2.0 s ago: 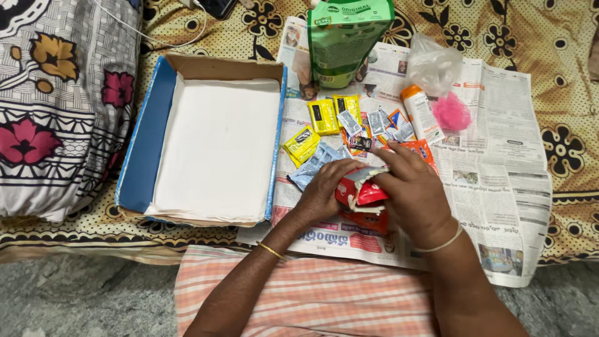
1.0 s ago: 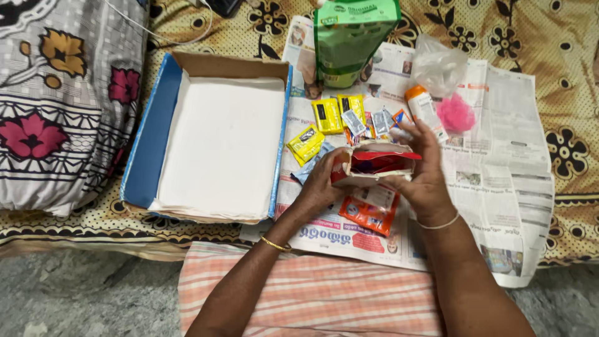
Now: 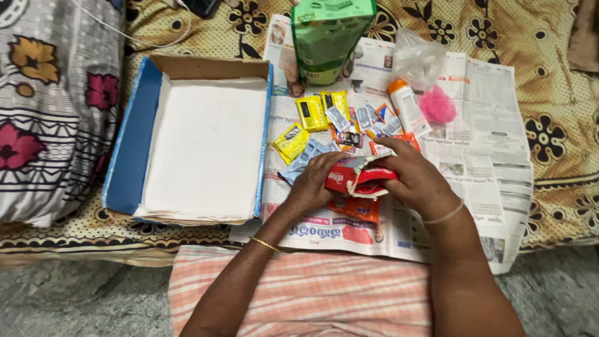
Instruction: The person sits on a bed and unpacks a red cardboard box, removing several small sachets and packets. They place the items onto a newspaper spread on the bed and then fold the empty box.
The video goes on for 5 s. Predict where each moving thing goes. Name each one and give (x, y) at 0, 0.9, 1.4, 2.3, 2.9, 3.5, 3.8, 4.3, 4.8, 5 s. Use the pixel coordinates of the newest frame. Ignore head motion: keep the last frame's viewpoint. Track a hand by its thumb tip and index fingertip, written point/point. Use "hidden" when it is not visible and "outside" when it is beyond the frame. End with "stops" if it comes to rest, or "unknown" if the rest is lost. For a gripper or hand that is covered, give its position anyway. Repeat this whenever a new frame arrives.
red effiWash cardboard box: (358, 178) (353, 155) (353, 174) (352, 178) (356, 178) (336, 147) (356, 166) (348, 154) (340, 159) (338, 161)
left hand: (345, 193)/(346, 153) (344, 184)/(329, 144) (332, 187)/(339, 150) (335, 184)/(343, 152) (331, 191)/(343, 153) (333, 171)/(322, 142) (347, 196)/(330, 147) (341, 174)/(329, 151) (334, 168)/(334, 161) (332, 170)/(333, 164)
right hand: (384, 181)/(371, 167) (366, 180)/(386, 120) (367, 182)/(370, 167) (338, 220)/(357, 196) (340, 223)/(360, 197) (427, 156)/(427, 121) (400, 154)/(382, 129) (342, 189)/(357, 142) (333, 183)/(334, 148) (331, 174)/(332, 139)

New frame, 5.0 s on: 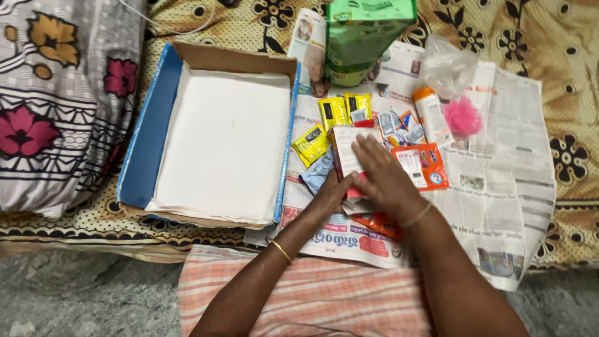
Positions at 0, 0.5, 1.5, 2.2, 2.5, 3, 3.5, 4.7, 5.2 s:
red effiWash cardboard box: (359, 166) (359, 165) (372, 171) (404, 144) (355, 164) (365, 171) (402, 149) (364, 155) (367, 155)
left hand: (352, 175)/(351, 168) (348, 169)/(349, 166) (360, 191)/(347, 156) (357, 181)/(351, 152) (348, 176)/(350, 167) (347, 176)/(348, 154) (361, 183)/(344, 141) (357, 180)/(350, 161) (358, 179)/(352, 160)
right hand: (352, 179)/(356, 143) (354, 181)/(350, 154) (375, 184)/(385, 145) (394, 171)/(420, 139) (358, 191)/(351, 168) (386, 173)/(378, 156) (399, 172)/(402, 136) (360, 178)/(375, 140) (376, 152)/(386, 130)

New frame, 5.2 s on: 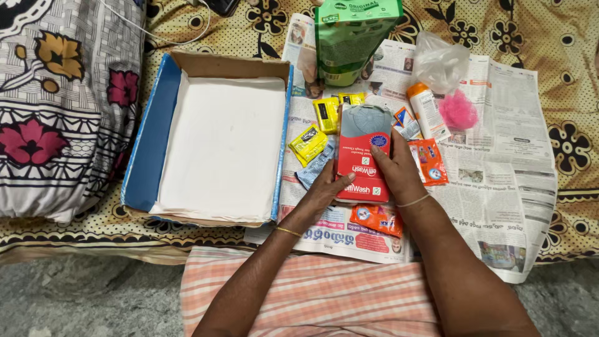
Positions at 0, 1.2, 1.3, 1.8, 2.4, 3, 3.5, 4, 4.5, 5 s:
red effiWash cardboard box: (364, 152) (353, 162) (352, 158) (343, 151) (343, 145) (372, 160) (348, 140) (351, 136) (336, 134) (387, 183)
red and white effiWash sachet: hidden hidden hidden hidden hidden hidden hidden (399, 186) (437, 165) (455, 138)
left hand: (355, 174)/(350, 158) (344, 164)/(348, 155) (337, 160)/(346, 155) (325, 155)/(345, 154) (342, 166)/(343, 154) (367, 172)/(348, 142) (342, 157)/(336, 142) (337, 151)/(339, 138) (321, 144)/(329, 134) (386, 188)/(373, 156)
right hand: (372, 148)/(382, 127) (365, 157)/(374, 124) (371, 162)/(373, 127) (359, 189)/(364, 156) (382, 174)/(391, 139) (397, 176)/(380, 161) (400, 173)/(394, 166) (405, 180)/(402, 161) (471, 165)/(466, 147) (463, 172)/(476, 144)

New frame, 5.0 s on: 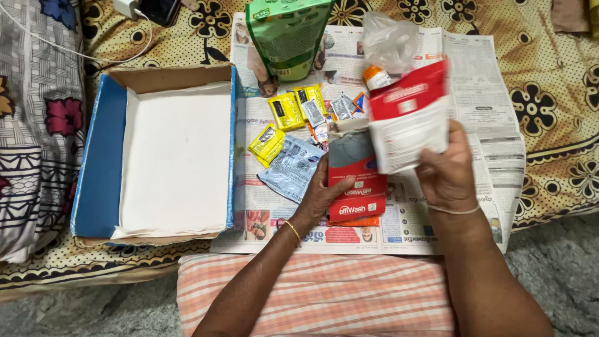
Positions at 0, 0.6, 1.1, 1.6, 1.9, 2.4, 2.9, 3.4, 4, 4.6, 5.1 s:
red effiWash cardboard box: (356, 173) (310, 140) (310, 139) (301, 133) (306, 134) (328, 142) (329, 145) (298, 130) (329, 154) (336, 150) (349, 135)
red and white effiWash sachet: hidden hidden (350, 180) (410, 152) (393, 150) (386, 152) stops
red and white effiWash sachet: hidden hidden hidden hidden hidden hidden hidden (373, 170) (354, 132) stops
left hand: (354, 178)/(340, 147) (295, 147)/(311, 140) (296, 149)/(307, 141) (283, 143)/(299, 133) (290, 146)/(309, 139) (323, 162)/(328, 150) (317, 162)/(327, 152) (283, 145)/(300, 133) (322, 158)/(325, 153) (323, 157)/(339, 153) (337, 168)/(333, 148)
right hand: (422, 150)/(433, 121) (400, 153)/(407, 129) (359, 171)/(355, 170) (455, 139)/(454, 135) (397, 150)/(398, 137) (366, 170)/(367, 151) (359, 163)/(358, 142) (398, 155)/(400, 147) (363, 166)/(365, 137) (361, 160)/(359, 132) (371, 160)/(376, 127)

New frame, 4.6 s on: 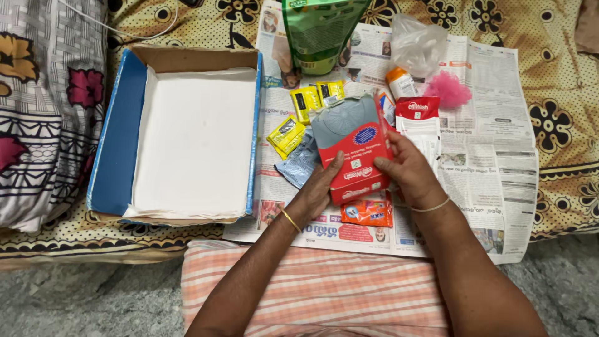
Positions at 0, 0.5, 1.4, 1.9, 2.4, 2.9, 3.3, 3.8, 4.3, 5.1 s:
red effiWash cardboard box: (351, 148) (367, 134) (383, 161) (382, 166) (360, 139) (350, 125) (352, 124) (360, 133) (380, 163) (383, 162)
red and white effiWash sachet: (375, 131) (375, 131) (375, 131) (375, 131) (375, 131) (377, 157) (437, 133) (461, 125) (495, 174) (403, 154)
left hand: (338, 154)/(353, 152) (352, 166)/(348, 146) (359, 178)/(352, 147) (355, 174)/(349, 142) (338, 152)/(330, 130) (341, 158)/(318, 127) (345, 158)/(319, 128) (350, 166)/(329, 135) (357, 179)/(354, 150) (363, 192)/(357, 157)
right hand: (377, 160)/(376, 132) (389, 161)/(396, 128) (377, 175)/(380, 140) (434, 147)/(438, 131) (377, 157)/(395, 130) (383, 151)/(394, 136) (452, 132)/(466, 127) (473, 125)/(476, 118) (514, 159)/(491, 155) (446, 157)/(462, 141)

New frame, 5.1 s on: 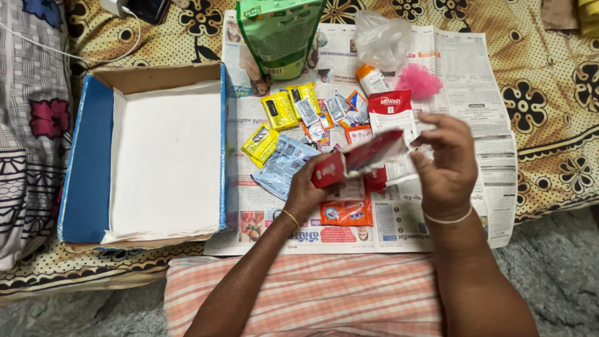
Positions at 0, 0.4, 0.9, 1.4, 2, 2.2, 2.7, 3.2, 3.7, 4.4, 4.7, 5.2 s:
red effiWash cardboard box: (359, 159) (312, 155) (327, 140) (337, 138) (337, 137) (344, 144) (361, 157) (364, 168) (368, 164) (367, 160) (355, 152) (368, 160)
red and white effiWash sachet: (392, 117) (392, 117) (392, 117) (392, 117) (392, 117) (392, 117) (392, 117) (392, 117) (392, 117) (392, 117) (395, 119) (406, 106)
red and white effiWash sachet: (393, 172) (393, 172) (393, 172) (383, 167) (392, 154) (412, 125) (460, 121) (405, 143) (354, 153) (369, 152) (349, 130) (369, 152)
red and white effiWash sachet: (373, 150) (307, 145) (325, 132) (339, 132) (341, 124) (352, 135) (372, 149) hidden hidden hidden hidden hidden
left hand: (343, 191)/(334, 157) (331, 189)/(333, 175) (329, 169)/(308, 146) (334, 169)/(307, 141) (332, 168)/(308, 140) (337, 174)/(317, 145) (349, 188)/(335, 154) (355, 192)/(343, 161) (354, 195)/(341, 156) (356, 191)/(339, 154) (353, 179)/(338, 154) (358, 189)/(340, 152)
right hand: (412, 150)/(424, 132) (413, 130)/(412, 117) (410, 134)/(416, 117) (388, 171)/(392, 126) (415, 137)/(420, 131) (452, 112)/(467, 107) (511, 116)/(508, 108) (477, 125)/(473, 126) (399, 152)/(400, 138) (416, 133)/(402, 124) (404, 127)/(420, 111) (416, 124)/(419, 120)

